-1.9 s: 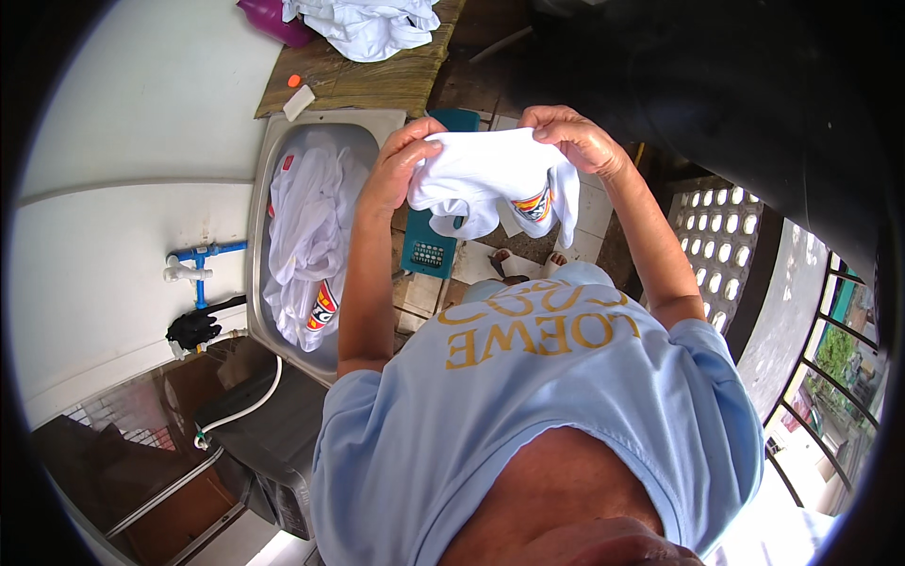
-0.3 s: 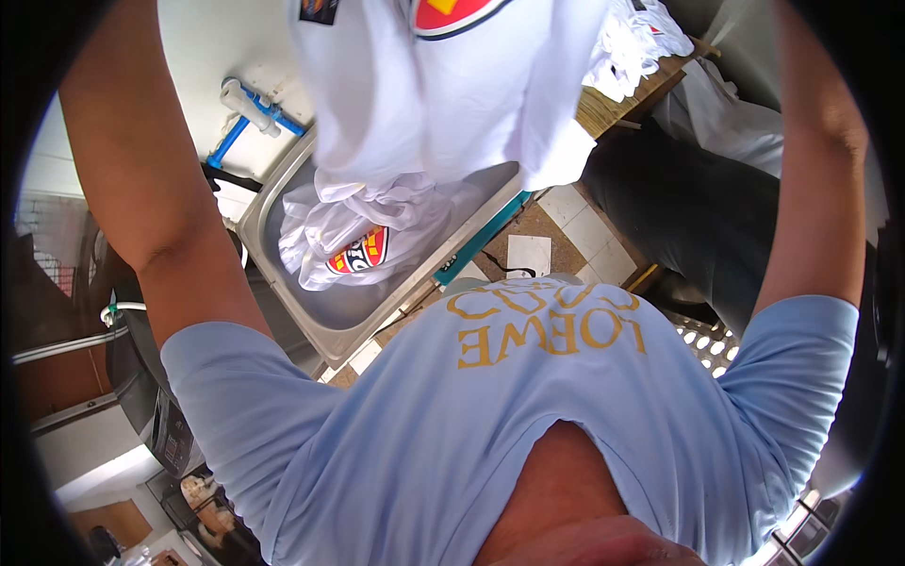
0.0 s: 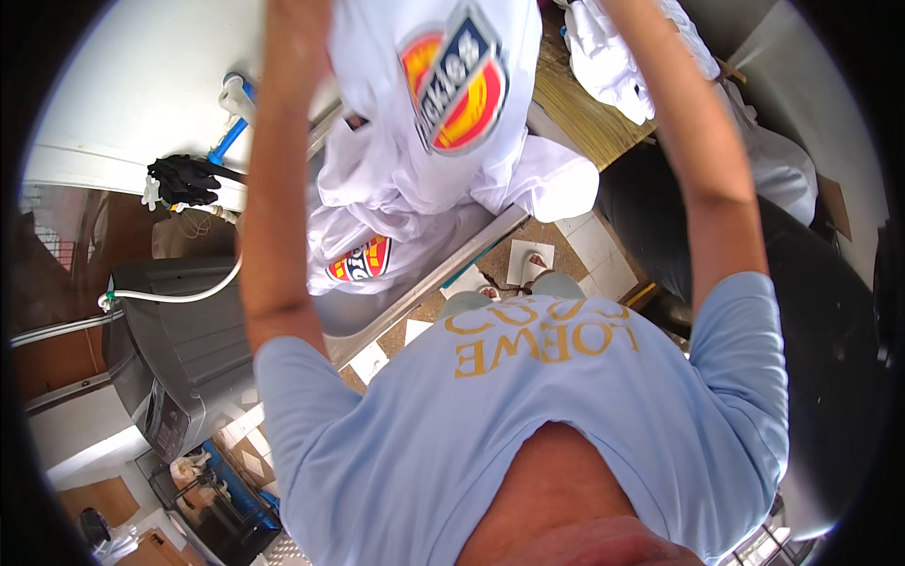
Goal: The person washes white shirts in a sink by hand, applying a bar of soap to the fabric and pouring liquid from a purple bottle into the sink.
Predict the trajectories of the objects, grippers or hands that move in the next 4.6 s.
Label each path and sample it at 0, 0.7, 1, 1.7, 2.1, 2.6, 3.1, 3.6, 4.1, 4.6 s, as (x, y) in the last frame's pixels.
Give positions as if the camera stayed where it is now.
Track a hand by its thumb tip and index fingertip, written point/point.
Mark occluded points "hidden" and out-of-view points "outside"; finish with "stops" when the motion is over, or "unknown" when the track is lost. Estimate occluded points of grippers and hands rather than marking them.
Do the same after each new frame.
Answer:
white shirt with logo: (438, 110) (427, 140) (427, 138) (422, 157) (408, 149) (405, 150) (400, 163) (409, 146) (400, 157) (394, 158)
white bar of soap: (472, 51) (472, 51) (472, 51) (472, 51) (469, 54) (464, 44) (431, 99) (363, 163) (380, 120) (418, 96)
left hand: outside (350, 124)/(365, 121) (346, 124)/(359, 121) (378, 135)/(373, 140) (357, 130)/(373, 125) (376, 152)/(380, 139) (370, 166)/(385, 153) (373, 169)/(385, 151) (379, 157)/(392, 136) (375, 160)/(395, 138)

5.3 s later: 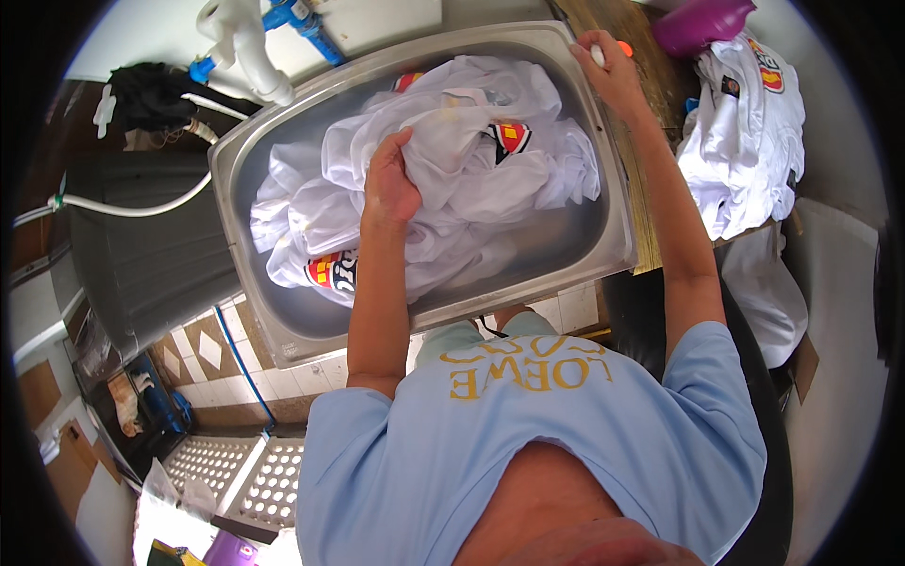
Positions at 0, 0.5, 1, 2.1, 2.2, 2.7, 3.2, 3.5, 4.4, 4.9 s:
white shirt with logo: (452, 144) (468, 144) (469, 131) stops
white shirt with logo: (747, 125) (750, 121) (753, 119) (874, 320) (853, 351) (767, 450) (707, 451) (676, 412) (554, 440) (553, 431)
white bar of soap: (598, 55) (603, 63) (608, 71) stops
left hand: (403, 129)/(430, 118) (374, 132)/(376, 118) (404, 130)/(392, 96) (751, 186)/(769, 152) (770, 231)/(791, 174) (788, 396)/(800, 375) (816, 425)/(820, 414) (808, 438)/(812, 440) (595, 439)/(613, 420) (568, 458)/(590, 442)
right hand: (573, 49)/(581, 42) (568, 75)/(585, 43) (785, 151)/(791, 134) unknown

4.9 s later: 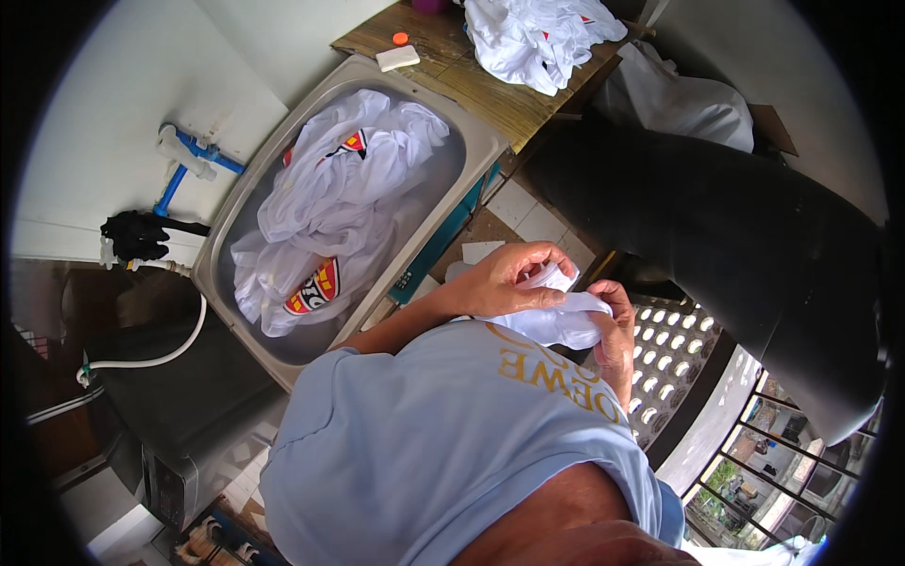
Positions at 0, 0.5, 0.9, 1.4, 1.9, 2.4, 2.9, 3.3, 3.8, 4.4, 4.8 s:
white shirt with logo: (554, 314) (557, 241) (568, 220) (584, 253) (587, 262) (528, 275) (534, 276) (527, 266) (513, 261) (542, 256) (546, 254)
left hand: (556, 303)/(568, 278) (536, 231)/(542, 210) (526, 206)/(522, 182) (457, 322)/(455, 280) (400, 430)/(398, 412) (383, 421)/(377, 416) (375, 450)/(376, 423) (385, 436)/(388, 409) (349, 426)/(352, 408) (354, 403)/(356, 386) (359, 413)/(362, 399)
right hand: (589, 312)/(595, 289) (590, 249)/(594, 232) (624, 221)/(626, 205) (659, 228)/(665, 211) (650, 222)/(658, 204) (608, 236)/(614, 219) (617, 221)/(622, 195) (593, 218)/(603, 201) (579, 222)/(586, 204) (588, 216)/(598, 201) (597, 221)/(607, 207)

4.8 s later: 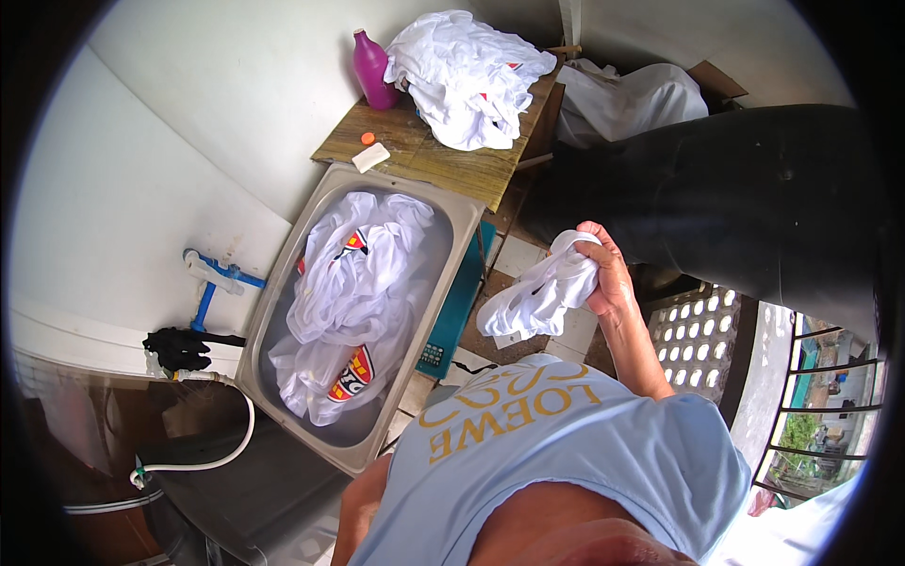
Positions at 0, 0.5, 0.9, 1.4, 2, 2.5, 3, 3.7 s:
white shirt with logo: (542, 290) (535, 303) (538, 299) (503, 326) (486, 332) (495, 297) (498, 308) (479, 322)
left hand: (413, 476)/(414, 462) (418, 439)/(416, 429) (517, 336)/(513, 307) (497, 351)/(507, 339) (480, 351)/(490, 336) (476, 306)/(478, 297) (496, 337)/(493, 323) (493, 345)/(493, 331)
right hand: (576, 245)/(580, 230) (565, 259)/(568, 241) (570, 271)/(566, 249) (553, 344)/(560, 342) (567, 355)/(557, 368) (542, 267)/(557, 248) (468, 96)/(446, 66) (503, 78)/(483, 45)

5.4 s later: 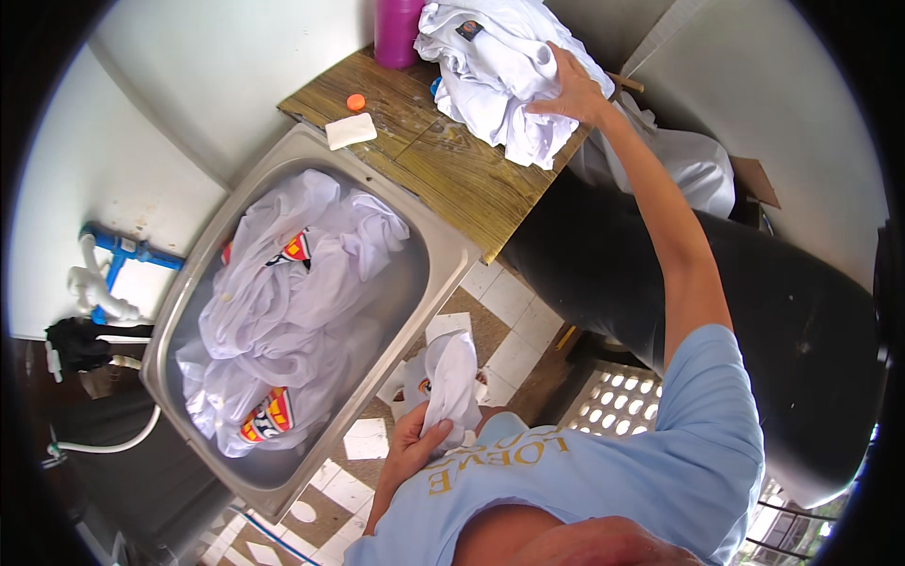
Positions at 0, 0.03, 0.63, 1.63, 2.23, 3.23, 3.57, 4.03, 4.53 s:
white shirt with logo: (445, 382) (446, 384) (459, 424) (415, 455) (388, 459) (405, 454) (416, 460) (432, 472) (454, 450)
left hand: (446, 425)/(454, 405) (447, 426)/(454, 406) (446, 443)/(451, 444) (410, 484)/(393, 481) (367, 516)/(353, 499) (373, 514)/(366, 496) (372, 517)/(364, 499) (365, 503)/(360, 486) (355, 453)/(352, 440)
right hand: (533, 103)/(550, 45) (534, 108)/(554, 48) (551, 420)/(528, 380) (434, 402)/(425, 391) (418, 394)/(415, 387) (452, 385)/(449, 379) (481, 377)/(471, 369) (521, 407)/(522, 394) (574, 368)/(571, 354)

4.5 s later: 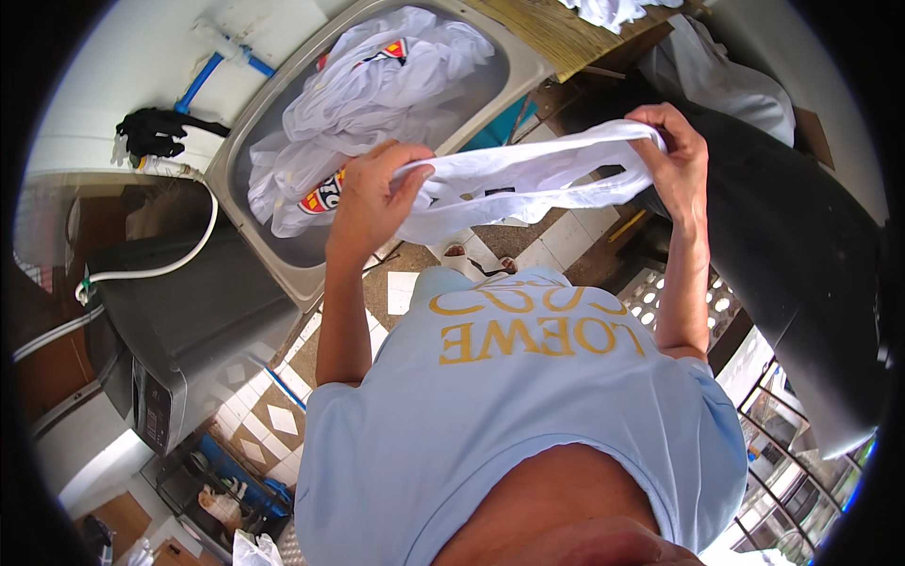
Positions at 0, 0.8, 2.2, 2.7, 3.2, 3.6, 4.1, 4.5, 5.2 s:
white shirt with logo: (523, 181) (606, 146) (615, 151) (610, 148) (538, 175) (531, 154) (536, 124) (546, 128) (586, 134)
left hand: (428, 170)/(428, 155) (489, 62)/(502, 65) (597, 64)/(611, 62) (582, 47)/(600, 52) (548, 117)/(531, 115) (394, 67)/(377, 76) (401, 33)/(406, 45) (468, 20)/(454, 38) (598, 137)/(605, 114)
right hand: (633, 136)/(631, 121) (725, 127)/(722, 110) (678, 117)/(675, 112) (666, 136)/(636, 128) (539, 149)/(553, 137) (623, 115)/(613, 96) (651, 92)/(636, 71) (660, 87)/(647, 78) (584, 160)/(593, 144)

